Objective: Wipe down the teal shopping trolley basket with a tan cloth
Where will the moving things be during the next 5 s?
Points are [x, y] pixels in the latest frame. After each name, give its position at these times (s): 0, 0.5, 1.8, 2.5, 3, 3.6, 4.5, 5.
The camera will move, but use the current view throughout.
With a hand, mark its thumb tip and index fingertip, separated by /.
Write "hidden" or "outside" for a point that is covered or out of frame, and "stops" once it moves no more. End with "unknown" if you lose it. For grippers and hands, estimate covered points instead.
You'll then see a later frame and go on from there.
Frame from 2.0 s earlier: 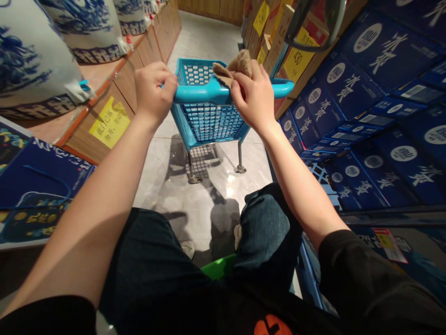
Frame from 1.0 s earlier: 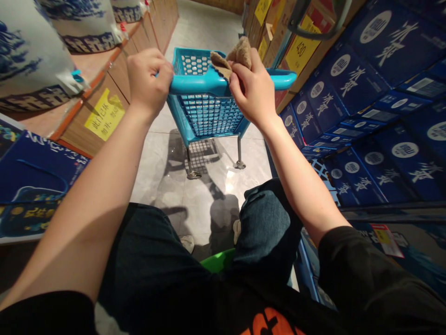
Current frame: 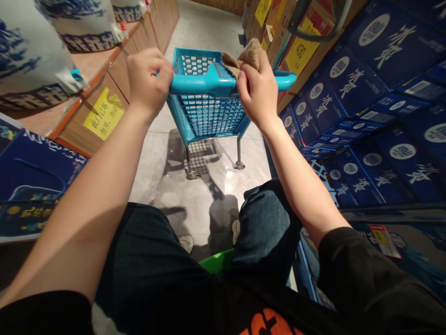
tan cloth: [247, 58] [265, 57] [271, 63] [265, 69] [267, 68] [266, 67] [239, 58] [231, 60]
teal shopping trolley: [210, 104] [211, 104] [202, 104] [192, 104] [194, 106] stops
left hand: [173, 65]/[174, 85] [172, 66]/[174, 85] [136, 69]/[141, 78] [122, 54]/[125, 72] unknown
right hand: [240, 70]/[231, 72] [252, 67]/[246, 69] [265, 65]/[258, 86] [271, 70]/[254, 67] [271, 65]/[260, 75] [261, 68]/[255, 80] [230, 98]/[218, 65] [225, 97]/[211, 68]

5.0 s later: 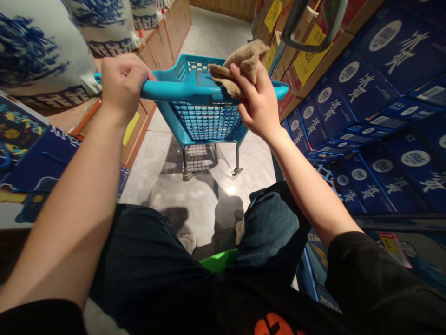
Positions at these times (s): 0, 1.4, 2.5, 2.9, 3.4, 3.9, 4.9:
tan cloth: [242, 65] [234, 65] [230, 67] [237, 67] [235, 67] [233, 66] [228, 66]
left hand: [153, 70]/[155, 86] [151, 71]/[155, 86] [148, 74]/[156, 86] [151, 76]/[156, 88] [154, 77]/[158, 88] [158, 76]/[161, 88] [163, 76]/[165, 89]
right hand: [235, 99]/[223, 72] [219, 95]/[212, 76] [221, 96]/[213, 74] [224, 94]/[219, 77] [222, 97]/[219, 76] [223, 98]/[216, 76] [219, 99]/[212, 76]

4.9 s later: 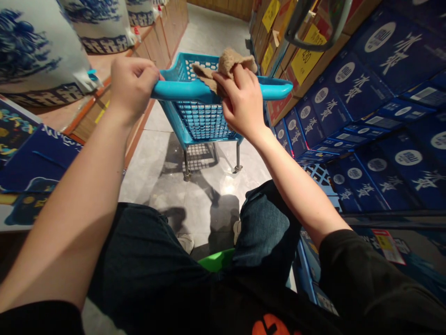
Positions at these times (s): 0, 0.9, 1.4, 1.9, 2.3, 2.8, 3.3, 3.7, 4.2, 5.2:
tan cloth: [226, 65] [223, 65] [222, 66] [218, 67] [218, 66] [217, 66] [221, 65] [223, 68] [215, 77] [196, 71]
left hand: [159, 74]/[161, 87] [162, 75]/[163, 88] [161, 74]/[163, 87] [162, 75]/[164, 87] [161, 75]/[163, 87] [164, 75]/[164, 88] [164, 75]/[165, 87] [162, 71]/[170, 83] [202, 103]/[214, 59] [189, 81]/[182, 65]
right hand: [217, 98]/[209, 75] [216, 97]/[208, 75] [219, 98]/[209, 74] [215, 99]/[205, 82] [215, 96]/[205, 76] [213, 95]/[203, 80] [216, 91]/[207, 78] [224, 86]/[214, 52] [208, 84]/[201, 25] [235, 67]/[225, 59]

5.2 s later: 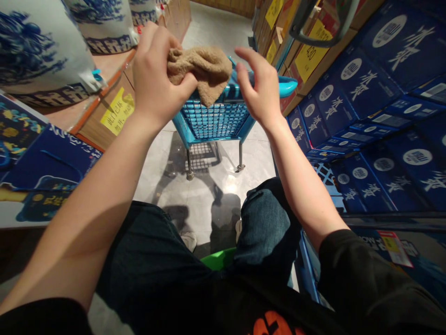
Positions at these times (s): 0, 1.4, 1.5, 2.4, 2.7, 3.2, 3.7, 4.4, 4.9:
tan cloth: [199, 70] [170, 76] [171, 74] [156, 81] [123, 73] [113, 70] [112, 67] [154, 80] [189, 91]
left hand: [191, 80]/[185, 64] [174, 120]/[172, 92] [173, 118]/[171, 91] [160, 110]/[154, 84] [122, 82]/[115, 71] [168, 98]/[164, 84] [80, 75]/[118, 72] unknown
right hand: [238, 65]/[228, 57] [215, 101]/[239, 103] [217, 100]/[240, 102] [221, 98]/[244, 101] [220, 99]/[243, 101] [225, 100]/[249, 102] [227, 101]/[250, 103] [229, 106]/[251, 107] [227, 105]/[251, 109]

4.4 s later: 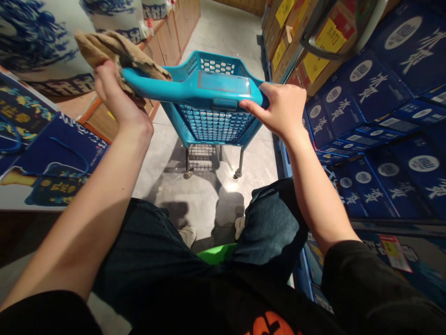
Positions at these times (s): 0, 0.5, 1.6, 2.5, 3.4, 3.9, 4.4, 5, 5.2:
tan cloth: [163, 71] [197, 83] [199, 84] [194, 74] [169, 85] [181, 95] [186, 96] [182, 96] [145, 72]
right hand: [236, 101]/[258, 104] [235, 99]/[257, 105] [229, 104]/[252, 106] [230, 112]/[247, 111] [235, 104]/[252, 107] stops

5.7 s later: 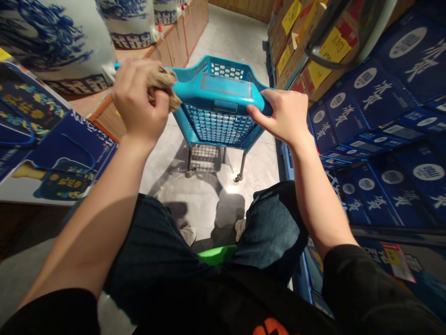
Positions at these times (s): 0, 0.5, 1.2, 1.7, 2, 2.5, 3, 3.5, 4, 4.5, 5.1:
tan cloth: [162, 83] [176, 90] [162, 81] [161, 79] [180, 93] [198, 97] [192, 96] [182, 88] [229, 80] [223, 88] [237, 96]
left hand: [164, 91]/[169, 75] [172, 97]/[178, 77] [167, 94]/[169, 74] [164, 91]/[164, 69] [179, 96]/[177, 82] [198, 109]/[203, 83] [192, 108]/[195, 83] [189, 101]/[185, 85] [240, 108]/[250, 92] [239, 102]/[235, 32] [219, 88]/[221, 74]
right hand: [243, 106]/[258, 111] [244, 106]/[258, 112] [244, 107]/[260, 112] [245, 107]/[260, 112] [246, 107]/[262, 111] [245, 109]/[259, 112] [243, 109]/[258, 112] [244, 109]/[258, 111] [235, 115]/[244, 103] [224, 117]/[214, 72] [249, 95]/[236, 80]

